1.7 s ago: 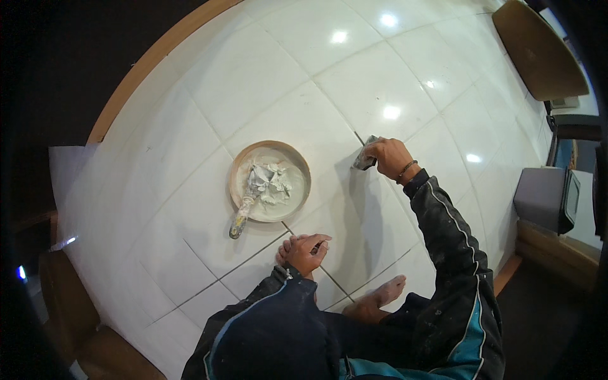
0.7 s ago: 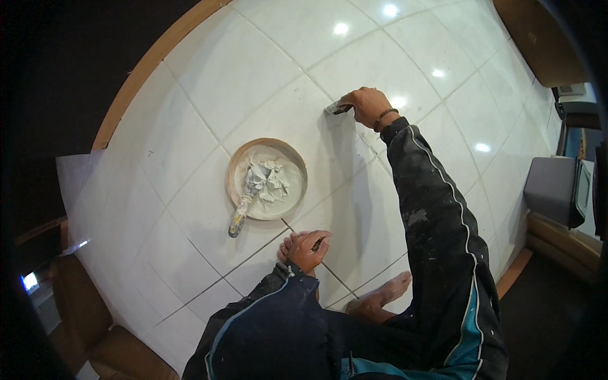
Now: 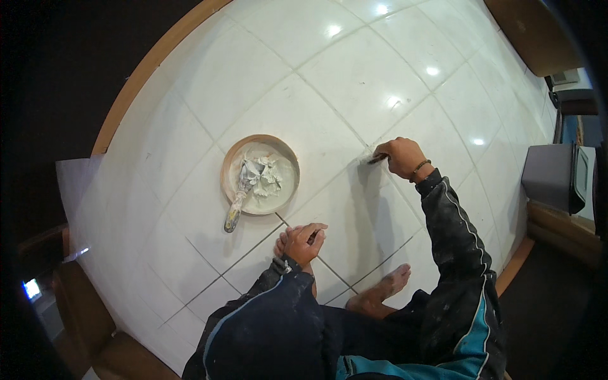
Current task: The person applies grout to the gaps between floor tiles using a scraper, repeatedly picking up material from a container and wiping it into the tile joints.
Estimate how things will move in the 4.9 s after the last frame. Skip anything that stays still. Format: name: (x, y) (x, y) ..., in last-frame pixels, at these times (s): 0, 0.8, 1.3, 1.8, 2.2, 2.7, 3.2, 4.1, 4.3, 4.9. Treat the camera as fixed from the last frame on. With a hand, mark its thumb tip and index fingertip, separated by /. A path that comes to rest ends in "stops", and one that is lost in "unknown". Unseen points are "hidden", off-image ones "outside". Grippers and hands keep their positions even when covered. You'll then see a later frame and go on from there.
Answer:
flat grout scraper: (376, 158) (326, 133) (311, 98) (345, 128) (359, 139) (357, 143) (364, 148) (356, 151) (365, 160) (370, 133)
right hand: (391, 158)/(378, 154) (343, 143)/(335, 137) (326, 95)/(313, 97) (363, 124)/(347, 126) (376, 141)/(359, 142) (370, 138)/(359, 140) (379, 152)/(364, 151) (377, 163)/(363, 153) (380, 170)/(363, 160) (382, 148)/(378, 137)

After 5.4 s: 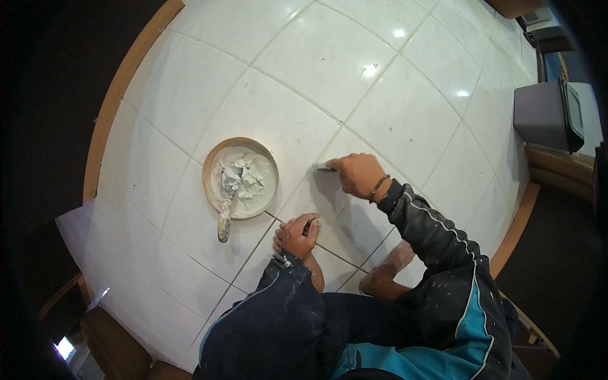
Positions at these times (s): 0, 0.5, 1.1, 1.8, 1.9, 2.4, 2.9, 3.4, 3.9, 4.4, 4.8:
flat grout scraper: (325, 169) (316, 159) (367, 166) (390, 130) (389, 130) (404, 68) (397, 70) (393, 51) (358, 108) (381, 73) (384, 65)
left hand: (315, 222)/(317, 216) (313, 222)/(315, 217) (256, 223)/(262, 223) (307, 240)/(308, 237) (310, 245)/(308, 240) (306, 250)/(304, 244) (305, 249)/(302, 243) (304, 241)/(305, 236) (306, 239)/(307, 234) (304, 232)/(308, 229) (306, 233)/(309, 229)
right hand: (345, 177)/(336, 169) (331, 173)/(329, 162) (374, 162)/(367, 153) (401, 124)/(391, 117) (400, 125)/(390, 117) (416, 80)/(408, 65) (419, 73)/(402, 68) (407, 59)/(398, 52) (381, 117)/(367, 109) (395, 82)/(381, 75) (401, 78)/(389, 69)

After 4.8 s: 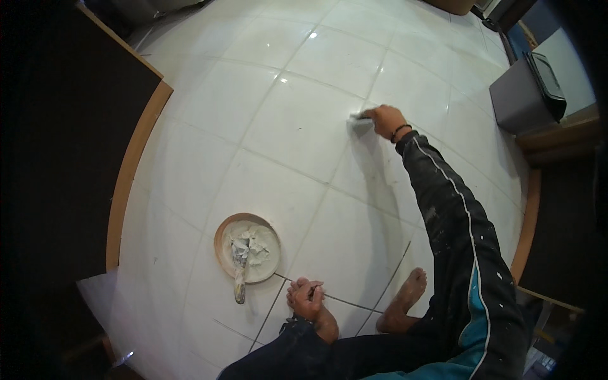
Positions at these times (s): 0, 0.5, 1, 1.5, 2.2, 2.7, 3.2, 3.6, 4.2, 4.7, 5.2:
flat grout scraper: (360, 117) (345, 172) (357, 166) (350, 134) (335, 179) (348, 138) (320, 197) (316, 243) (347, 199) (365, 214) (361, 201)
right hand: (379, 124)/(365, 119) (366, 176)/(354, 172) (371, 169)/(357, 166) (359, 144)/(354, 137) (351, 186)/(334, 181) (360, 148)/(352, 139) (337, 208)/(324, 198) (337, 250)/(323, 239) (364, 205)/(348, 195) (383, 216)/(367, 215) (374, 205)/(367, 205)

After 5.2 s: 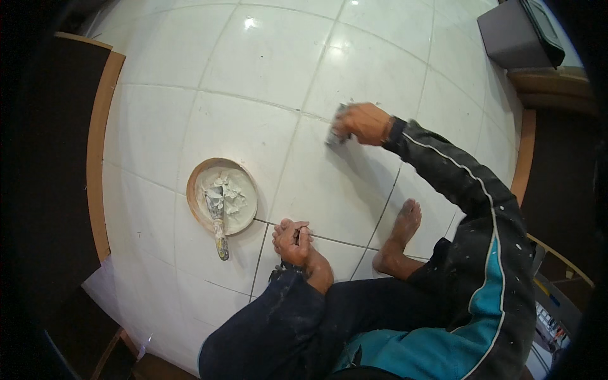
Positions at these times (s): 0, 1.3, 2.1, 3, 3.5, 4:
flat grout scraper: (337, 127) (438, 161) (378, 90) (303, 111) (462, 160) hidden
left hand: (300, 229)/(305, 225) (318, 209)/(317, 204) (304, 217)/(297, 210) (295, 319)/(289, 310) (244, 313)/(238, 300) (290, 230)/(288, 210)
right hand: (353, 131)/(345, 131) (450, 166)/(443, 142) (383, 79)/(378, 66) (295, 99)/(288, 95) (476, 151)/(452, 135) (409, 241)/(407, 233)

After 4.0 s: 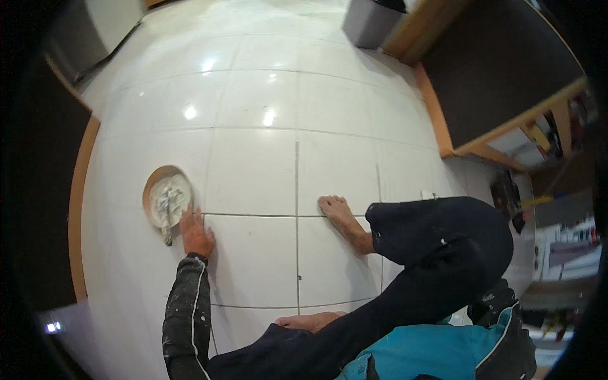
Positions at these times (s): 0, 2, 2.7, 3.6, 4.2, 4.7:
flat grout scraper: hidden (282, 153) (305, 150) (291, 159) (291, 206) (298, 166)
left hand: (208, 231)/(198, 209) outside (362, 368)/(353, 364) (317, 345)/(316, 336) (316, 350)/(312, 340) (316, 350)/(314, 340)
right hand: (321, 206)/(321, 204) (301, 156)/(288, 153) (319, 142)/(307, 147) (309, 158)/(293, 157) (311, 209)/(295, 197) (315, 164)/(300, 168)

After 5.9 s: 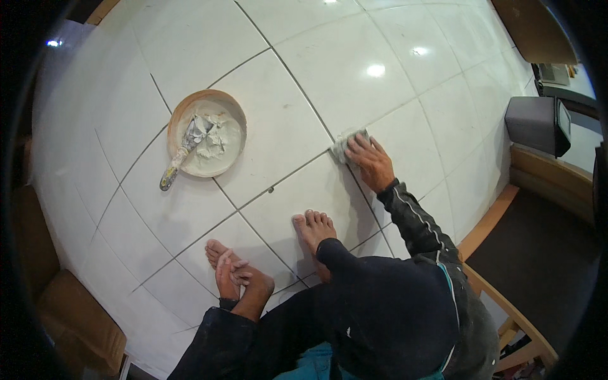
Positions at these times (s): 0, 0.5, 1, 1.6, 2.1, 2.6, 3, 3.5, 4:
flat grout scraper: (349, 147) (398, 108) (304, 161) (370, 127) (330, 137) (303, 109) (336, 139) (348, 119) (316, 107)
right hand: (362, 160)/(347, 152) (405, 126)/(399, 106) (325, 173)/(309, 158) (376, 145)/(369, 125) (339, 151)/(330, 130) (323, 118)/(309, 110) (352, 132)/(334, 135) (359, 120)/(350, 124) (337, 106)/(319, 101)

